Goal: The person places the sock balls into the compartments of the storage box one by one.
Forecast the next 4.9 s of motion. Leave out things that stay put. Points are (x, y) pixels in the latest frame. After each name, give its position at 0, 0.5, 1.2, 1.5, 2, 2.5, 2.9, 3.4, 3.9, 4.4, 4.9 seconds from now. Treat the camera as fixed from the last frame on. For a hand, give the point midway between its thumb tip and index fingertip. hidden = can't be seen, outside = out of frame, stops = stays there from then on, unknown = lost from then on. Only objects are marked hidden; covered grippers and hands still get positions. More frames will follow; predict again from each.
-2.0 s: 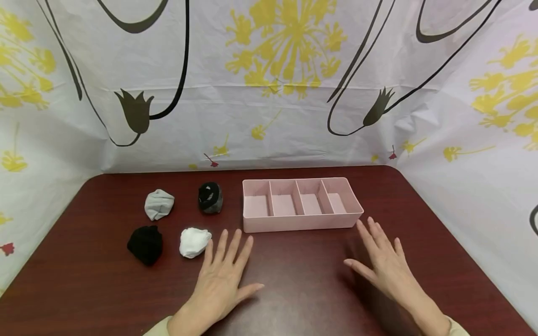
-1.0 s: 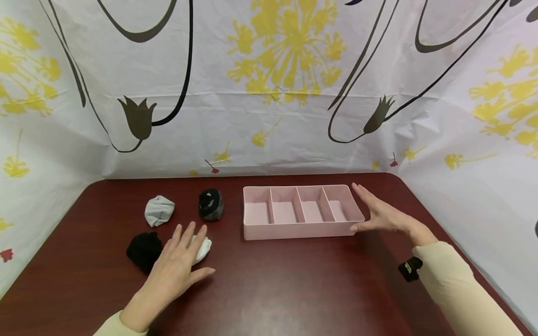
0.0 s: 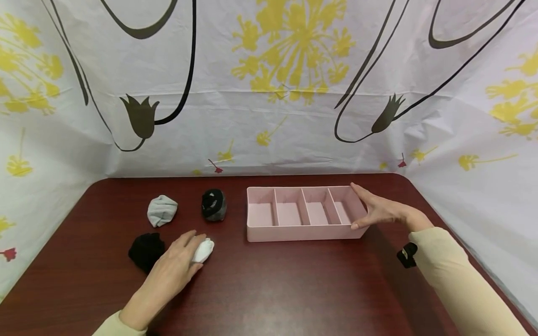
white sock ball: (202, 250) (200, 249) (221, 223) (240, 206) (256, 198) (264, 201) (267, 208) (269, 212) (269, 212) (262, 213) (262, 213)
left hand: (208, 251) (206, 251) (227, 225) (246, 209) (263, 202) (271, 203) (271, 211) (270, 215) (272, 217) (276, 206) (261, 212)

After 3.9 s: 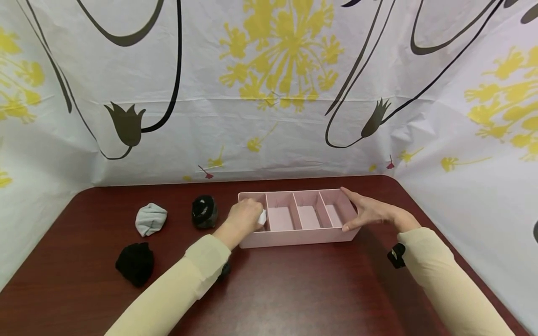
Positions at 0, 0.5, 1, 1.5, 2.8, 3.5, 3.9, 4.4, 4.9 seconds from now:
black sock ball: (134, 264) (134, 264) (134, 264) (134, 264) (136, 263) (147, 255) (182, 233) (238, 212) (273, 205)
left hand: (265, 222) (269, 211) (254, 218) (209, 232) (151, 261) (162, 253) (195, 232) (250, 211) (283, 205)

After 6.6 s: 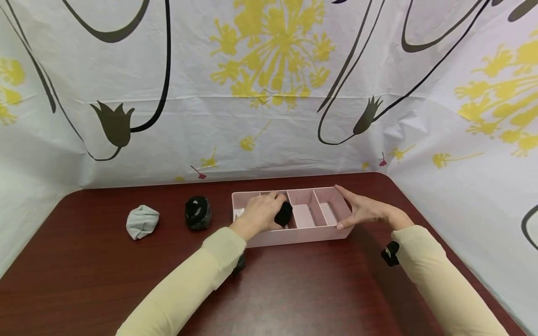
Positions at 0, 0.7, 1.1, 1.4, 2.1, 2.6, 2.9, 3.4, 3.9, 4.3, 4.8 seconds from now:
left hand: (287, 215) (287, 217) (291, 212) (288, 208) (248, 207) (213, 209) (210, 209) (212, 209) (210, 210) (209, 211) (214, 206)

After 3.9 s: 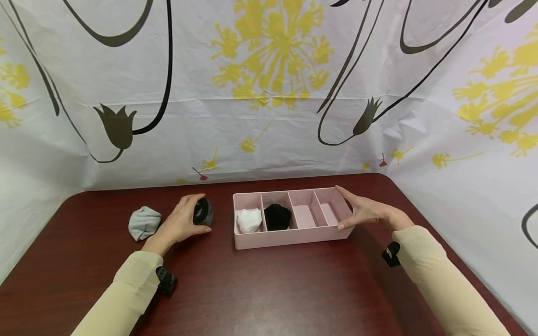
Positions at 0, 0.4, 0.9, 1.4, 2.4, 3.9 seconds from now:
black and dark gray sock ball: (202, 212) (202, 213) (206, 210) (224, 199) (290, 200) (311, 209)
left hand: (211, 211) (210, 212) (215, 207) (234, 196) (300, 197) (321, 208)

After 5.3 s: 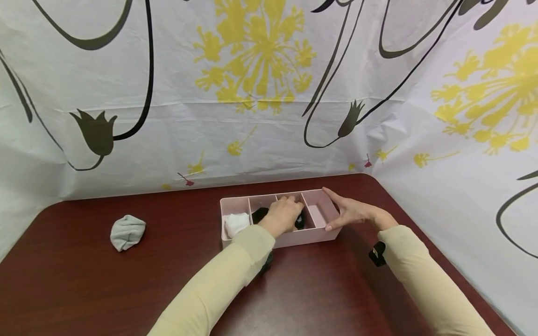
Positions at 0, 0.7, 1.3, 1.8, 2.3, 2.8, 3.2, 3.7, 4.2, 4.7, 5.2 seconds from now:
light gray sock ball: (127, 232) (127, 232) (127, 232) (127, 232) (127, 232) (127, 232) (127, 232) (128, 232) (128, 230) (149, 217) (196, 202)
left hand: (305, 219) (310, 215) (305, 212) (262, 212) (209, 215) (161, 221) (148, 227) (142, 232) (140, 230) (161, 217) (206, 203)

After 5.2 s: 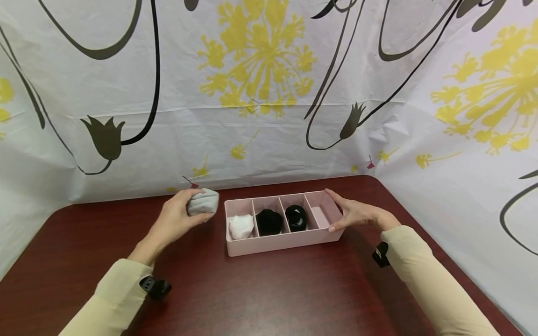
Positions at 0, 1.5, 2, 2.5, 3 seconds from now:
light gray sock ball: (203, 203) (317, 203) (325, 207) (330, 212) (331, 215)
left hand: (211, 205) (324, 204) (330, 206) (334, 209) (336, 214)

